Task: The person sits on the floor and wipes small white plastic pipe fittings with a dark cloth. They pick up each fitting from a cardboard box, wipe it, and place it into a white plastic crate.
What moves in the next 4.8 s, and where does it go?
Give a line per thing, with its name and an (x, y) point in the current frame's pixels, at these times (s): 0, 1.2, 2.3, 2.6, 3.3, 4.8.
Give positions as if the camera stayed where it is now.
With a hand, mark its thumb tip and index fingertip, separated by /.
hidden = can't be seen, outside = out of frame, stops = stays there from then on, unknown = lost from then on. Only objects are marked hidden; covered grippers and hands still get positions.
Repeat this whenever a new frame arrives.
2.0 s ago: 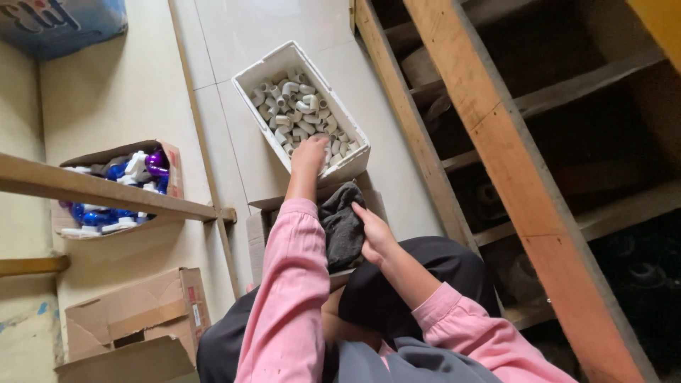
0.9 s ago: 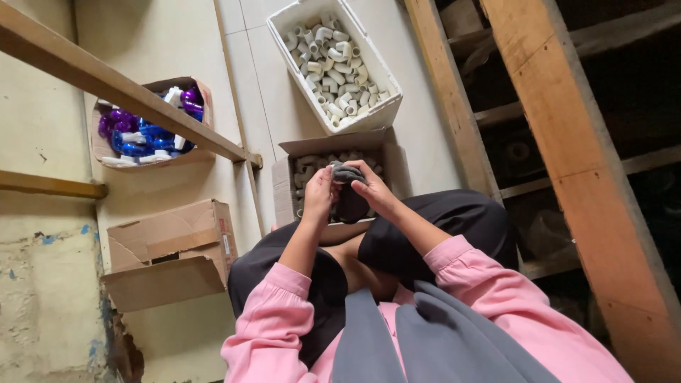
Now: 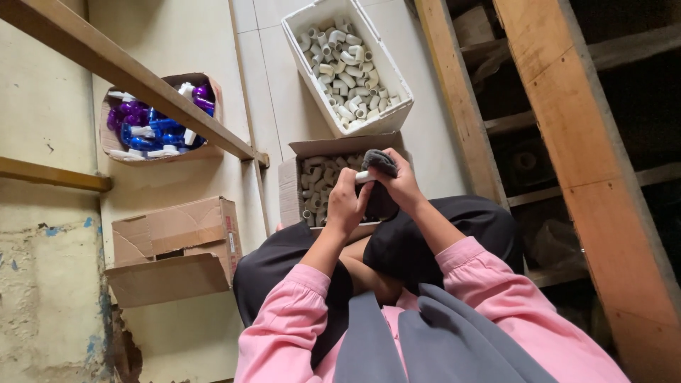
dark grey cloth: (380, 172) (359, 186) (379, 177) (375, 173) (373, 173) (374, 181)
white plastic pipe fitting: (363, 177) (347, 181) (354, 167) (356, 168) (343, 177) (348, 172)
left hand: (372, 183)/(359, 181) (341, 172)/(357, 186) (345, 169)/(355, 156) (348, 172)/(355, 155) (356, 181)/(352, 169) (350, 178)/(345, 162)
right hand: (368, 169)/(374, 163) (355, 185)/(350, 170) (384, 153)/(380, 149) (367, 169)/(366, 160) (374, 159)/(370, 150) (367, 177)/(364, 166)

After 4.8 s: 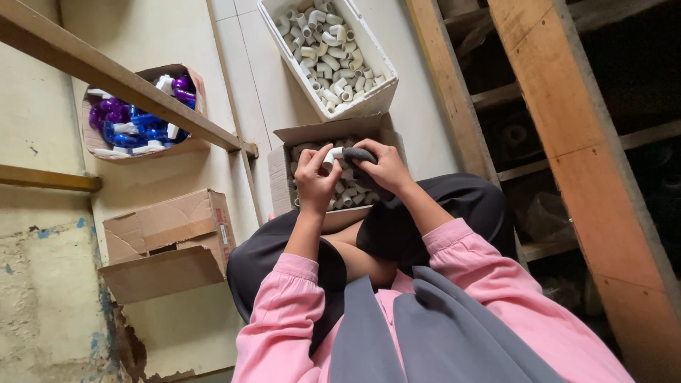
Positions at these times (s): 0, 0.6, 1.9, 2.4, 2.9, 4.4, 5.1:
dark grey cloth: (361, 163) (348, 182) (369, 163) (371, 164) (369, 167) (346, 185) (359, 177)
white plastic pipe fitting: (333, 155) (332, 170) hidden hidden hidden hidden hidden
left hand: (336, 162)/(330, 145) (341, 168)/(331, 184) (333, 75)/(328, 69) (336, 81)/(335, 82) (335, 85)/(336, 85) (339, 175)/(343, 174) (346, 173)/(341, 166)
right hand: (354, 159)/(350, 148) (347, 184)/(349, 176) (379, 142)/(370, 134) (380, 147)/(374, 135) (377, 147)/(373, 136) (343, 197)/(342, 170) (343, 152)/(341, 154)

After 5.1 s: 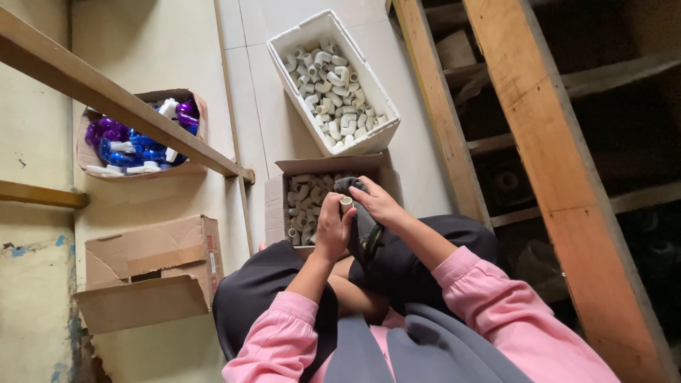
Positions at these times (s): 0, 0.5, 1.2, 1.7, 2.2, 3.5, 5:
dark grey cloth: (362, 213) (349, 196) (351, 203) (365, 197) (348, 207) (378, 199) (366, 186)
white plastic pipe fittings: (346, 204) (338, 194) (325, 193) (334, 194) (330, 215) hidden hidden
left hand: (352, 210)/(346, 201) (343, 193)/(345, 202) (313, 185)/(327, 171) (323, 187)/(331, 181) (332, 199)/(340, 208) (338, 173)/(333, 158) (356, 111)/(352, 102)
right hand: (348, 187)/(346, 188) (342, 184)/(337, 177) (347, 189)/(343, 180) (363, 182)/(354, 174) (341, 209)/(335, 204) (389, 159)/(393, 168) (373, 167)/(373, 163)

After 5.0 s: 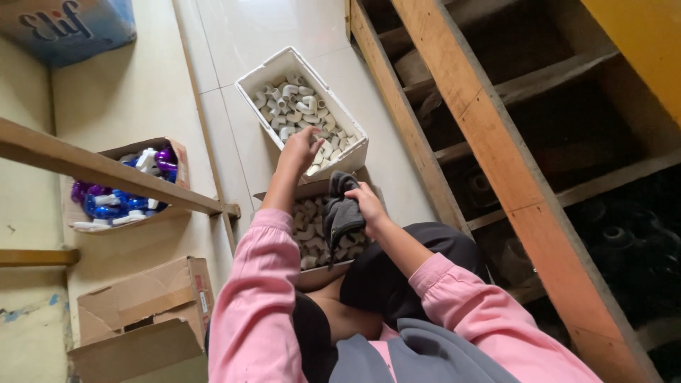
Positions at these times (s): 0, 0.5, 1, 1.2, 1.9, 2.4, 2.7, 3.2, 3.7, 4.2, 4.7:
dark grey cloth: (343, 211) (298, 230) (317, 214) (319, 211) (327, 213) (339, 232) (334, 223) (331, 220) (331, 227) (334, 224) (333, 217)
white plastic pipe fittings: hidden hidden (316, 224) (317, 222) (316, 216) (326, 216) (320, 223) (313, 213) (308, 220) (298, 207) (308, 213)
left hand: (323, 142)/(319, 134) (305, 214)/(312, 217) (311, 217)/(317, 218) (315, 217)/(319, 215) (323, 221)/(310, 211) (326, 224)/(321, 213) (330, 225)/(325, 214) (307, 215)/(309, 204) (310, 221)/(310, 211) (298, 213)/(282, 195) (310, 218)/(303, 200)
right hand: (347, 192)/(347, 188) (304, 239)/(290, 219) (315, 216)/(309, 200) (317, 212)/(313, 201) (321, 203)/(320, 187) (339, 194)/(332, 198) (327, 198)/(327, 195) (321, 213)/(317, 202) (317, 223)/(320, 209) (335, 193)/(330, 190) (319, 214)/(318, 202)

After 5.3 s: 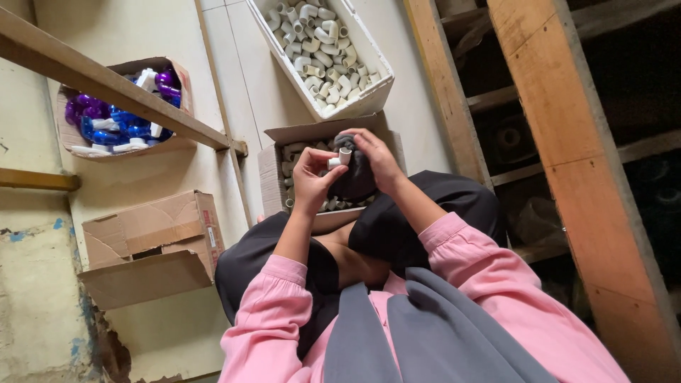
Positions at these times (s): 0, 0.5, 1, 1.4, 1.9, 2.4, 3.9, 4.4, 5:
dark grey cloth: (354, 170) (349, 163) (342, 159) (342, 158) (331, 188) (388, 139) (332, 182) stops
white plastic pipe fittings: (339, 160) (322, 151) (318, 157) (320, 155) (310, 157) (346, 88) hidden hidden hidden
left hand: (347, 167)/(331, 158) (329, 156)/(313, 158) (327, 158)/(321, 162) (317, 151)/(321, 155) (317, 156)/(306, 158) (351, 96)/(351, 87) (331, 165)/(333, 157) (327, 162)/(341, 173) (318, 164)/(324, 166)
right hand: (352, 136)/(339, 132) (333, 166)/(346, 165) (336, 157)/(327, 146) (337, 159)/(332, 148) (332, 195)/(325, 184) (412, 119)/(405, 123) (336, 177)/(317, 162) (340, 171)/(334, 154) (328, 172)/(325, 153)

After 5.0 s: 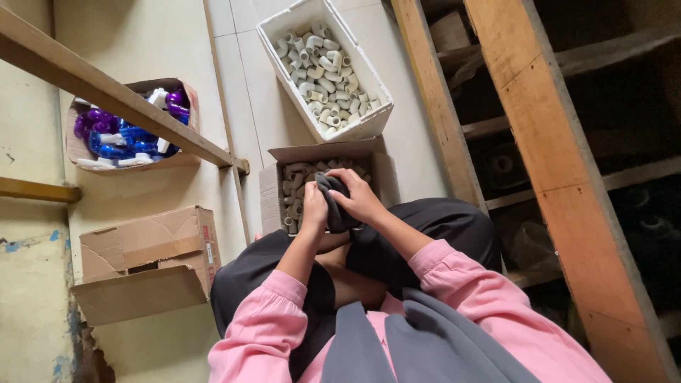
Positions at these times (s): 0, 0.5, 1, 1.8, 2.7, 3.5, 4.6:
dark grey cloth: (335, 199) (356, 186) (356, 187) (352, 188) (351, 183) (351, 188) (346, 194)
white plastic pipe fittings: hidden (346, 190) (347, 186) (338, 179) (342, 185) (328, 168) (320, 174)
left hand: (319, 184)/(324, 186) (345, 188)/(343, 181) (348, 193)/(344, 181) (340, 181)/(337, 171) (346, 191)/(342, 184) (331, 172)/(322, 157) (326, 174)/(317, 178)
right hand: (329, 192)/(326, 173) (353, 169)/(355, 158) (354, 165)/(354, 157) (348, 170)/(348, 162) (340, 169)/(340, 164) (347, 177)/(341, 170) (339, 185)/(336, 178)

